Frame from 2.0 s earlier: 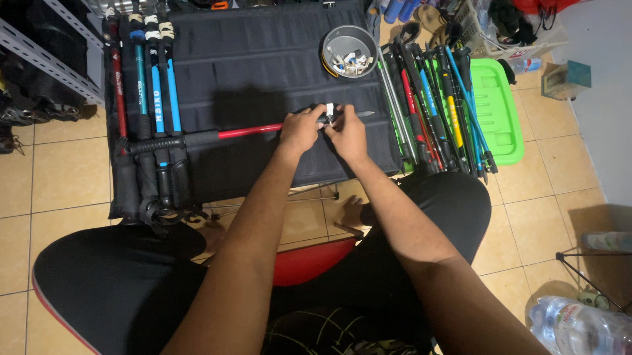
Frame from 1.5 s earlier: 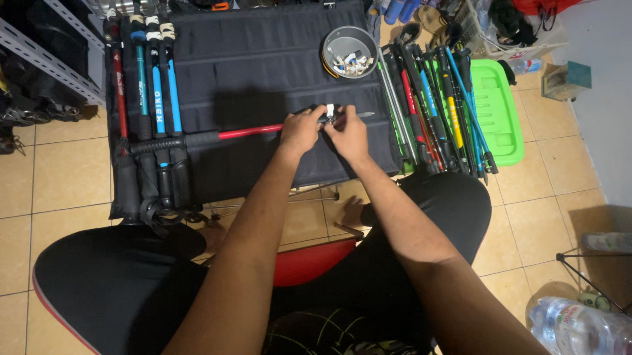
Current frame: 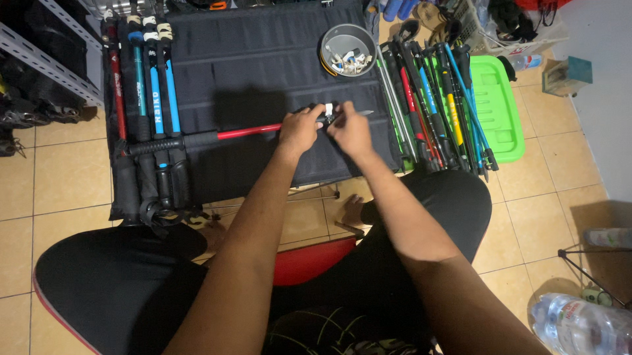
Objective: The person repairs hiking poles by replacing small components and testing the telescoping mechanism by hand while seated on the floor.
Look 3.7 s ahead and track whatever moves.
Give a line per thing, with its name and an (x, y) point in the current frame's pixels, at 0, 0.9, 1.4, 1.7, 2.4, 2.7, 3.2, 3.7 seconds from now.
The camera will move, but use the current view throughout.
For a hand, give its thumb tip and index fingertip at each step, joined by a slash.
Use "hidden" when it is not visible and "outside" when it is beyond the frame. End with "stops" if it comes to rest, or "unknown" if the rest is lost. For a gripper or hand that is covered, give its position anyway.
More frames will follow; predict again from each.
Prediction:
white plastic lock lever: (328, 109) (333, 131) (333, 131) (333, 131) (333, 131) (333, 131) (333, 131) hidden
left hand: (319, 123)/(325, 110) (320, 129)/(330, 116) (309, 152)/(312, 133) (307, 159)/(308, 143) stops
right hand: (330, 129)/(337, 113) (342, 139)/(343, 133) (330, 133)/(333, 126) (357, 65)/(361, 64) (342, 133)/(353, 116) (343, 119)/(346, 107) (348, 72)/(348, 73) (334, 106)/(337, 103)

